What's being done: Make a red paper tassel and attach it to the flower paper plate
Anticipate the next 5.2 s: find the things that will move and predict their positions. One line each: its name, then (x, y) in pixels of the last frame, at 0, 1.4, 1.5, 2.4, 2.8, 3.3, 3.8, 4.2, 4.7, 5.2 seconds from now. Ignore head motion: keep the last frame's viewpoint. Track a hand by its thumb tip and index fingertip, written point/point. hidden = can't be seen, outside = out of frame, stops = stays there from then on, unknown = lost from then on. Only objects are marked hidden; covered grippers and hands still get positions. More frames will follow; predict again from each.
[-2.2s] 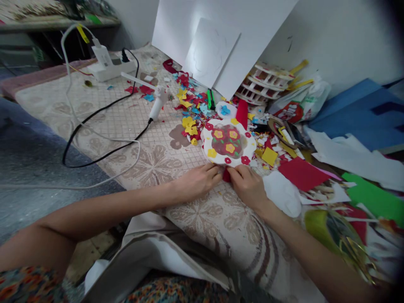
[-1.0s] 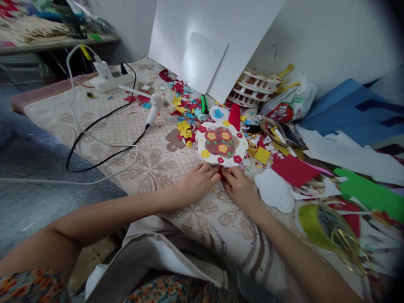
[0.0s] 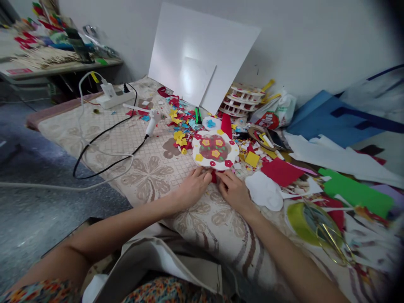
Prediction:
flower paper plate with red tassel: (214, 149) (214, 148) (214, 148) (216, 149) (242, 140) (261, 139) (296, 133) (295, 132) (287, 133) (285, 134)
left hand: (207, 182)/(209, 180) (201, 178)/(201, 179) (202, 176)/(196, 180) (196, 160)/(191, 156) (236, 173)/(231, 162) (232, 165)/(228, 173) (198, 122)/(192, 136) (224, 116)/(217, 134) (221, 140)/(221, 140) (207, 139)/(204, 139)
right hand: (222, 181)/(214, 174) (233, 171)/(230, 163) (232, 171)/(227, 163) (235, 161)/(237, 167) (263, 163)/(265, 167) (283, 166)/(286, 170) (314, 168)/(316, 175) (312, 168)/(315, 174) (305, 168)/(309, 174) (304, 167)/(306, 174)

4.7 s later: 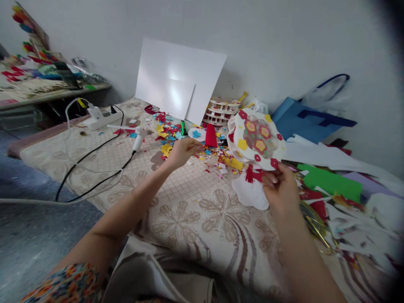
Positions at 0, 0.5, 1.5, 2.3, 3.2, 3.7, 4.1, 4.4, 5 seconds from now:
flower paper plate with red tassel: (258, 136) (257, 138) (241, 144) (227, 141) (235, 144) (240, 143) (244, 142) stops
left hand: (202, 148)/(203, 148) (188, 149)/(186, 149) (235, 170)/(232, 170) (223, 166)/(220, 165) (228, 170)/(228, 169) (223, 162)/(222, 164) (218, 157)/(213, 161) (219, 156)/(217, 163) (219, 160)/(218, 164)
right hand: (276, 165)/(281, 170) (275, 164)/(279, 171) (259, 167)/(264, 171) (230, 174)/(231, 177) (231, 174)/(231, 177) (238, 173)/(241, 179) (242, 172)/(244, 178) stops

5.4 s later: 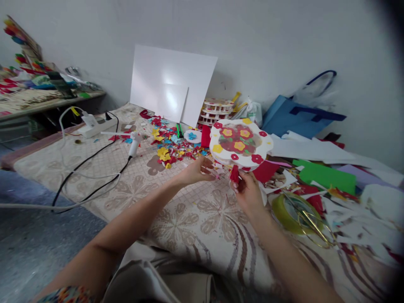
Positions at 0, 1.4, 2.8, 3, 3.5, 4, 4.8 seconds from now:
flower paper plate with red tassel: (241, 141) (221, 129) (222, 128) (223, 129) (223, 128) (227, 128) (228, 133)
left hand: (216, 178)/(214, 169) (209, 154)/(208, 149) (207, 151)/(207, 149) (207, 151)/(207, 148) (208, 153)/(207, 147) (209, 155)/(207, 148) (210, 155)/(209, 153)
right hand: (239, 171)/(243, 177) (224, 186)/(215, 180) (233, 181)/(226, 175) (230, 182)/(222, 172) (221, 190)/(212, 183) (222, 186)/(216, 174) (233, 172)/(233, 171)

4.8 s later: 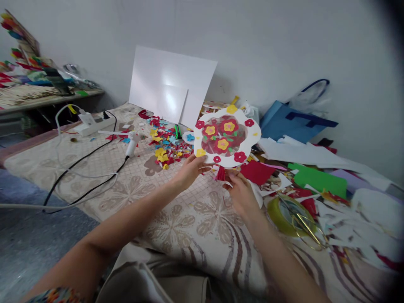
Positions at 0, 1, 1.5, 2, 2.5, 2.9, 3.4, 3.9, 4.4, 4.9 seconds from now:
flower paper plate with red tassel: (225, 136) (223, 140) (223, 140) (221, 137) (219, 135) (207, 157) (202, 169) stops
gold-handled scissors: (299, 217) (297, 216) (299, 215) (255, 206) (243, 197) (253, 201) (253, 208) (253, 215) (258, 215) (279, 198)
left hand: (207, 157)/(207, 155) (208, 157)/(209, 158) (207, 157)/(209, 158) (207, 156)/(210, 157) (205, 154)/(206, 154) (196, 165)/(199, 168) (201, 198)/(196, 201) (237, 194)/(234, 194) (245, 191)/(243, 192) (258, 193)/(257, 194)
right hand: (230, 174)/(230, 174) (290, 215)/(294, 217) (302, 219)/(309, 227) (250, 216)/(248, 214) (241, 203)/(242, 211) (246, 210)/(254, 215) (250, 223)/(262, 219) (252, 231)/(265, 224) (257, 231)/(270, 225) (272, 205)/(263, 212)

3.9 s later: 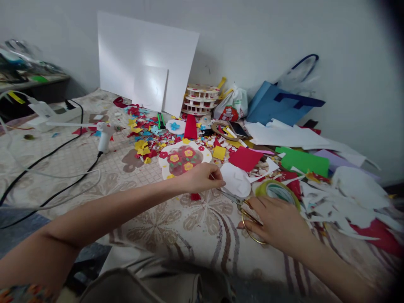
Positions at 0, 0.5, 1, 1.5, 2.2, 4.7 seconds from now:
gold-handled scissors: (240, 204) (245, 203) (267, 186) (272, 183) (273, 184) (267, 165)
left hand: (223, 184)/(220, 185) (231, 181)/(230, 182) (244, 183)/(242, 184) (243, 196)/(246, 197) (246, 195)/(246, 187) (171, 171)/(155, 153)
right hand: (239, 220)/(252, 211) (244, 219)/(256, 212) (258, 193)/(250, 201) (254, 193)/(247, 192) (251, 195)/(248, 198) (249, 170)/(243, 172)

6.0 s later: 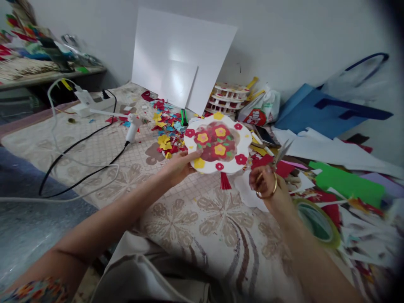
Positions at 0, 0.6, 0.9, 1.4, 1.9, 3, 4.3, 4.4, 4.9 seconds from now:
flower paper plate with red tassel: (218, 142) (215, 128) (215, 129) (214, 129) (213, 130) (211, 129) (213, 129) (212, 128) (215, 133)
gold-handled scissors: (273, 166) (248, 193) (233, 192) (230, 188) (231, 188) (243, 189) (240, 192) (240, 192) (249, 192)
left hand: (203, 151)/(204, 152) (199, 138)/(202, 139) (201, 140)/(203, 140) (200, 141)/(202, 140) (201, 142)/(202, 141) (197, 139)/(200, 139) (198, 141)/(201, 141) (198, 141)/(201, 140) (199, 143)/(202, 144)
right hand: (262, 167)/(252, 176) (244, 198)/(247, 213) (232, 195)/(234, 217) (226, 193)/(232, 212) (225, 190)/(232, 210) (241, 193)/(244, 213) (233, 194)/(243, 211) (235, 192)/(244, 211) (250, 197)/(256, 199)

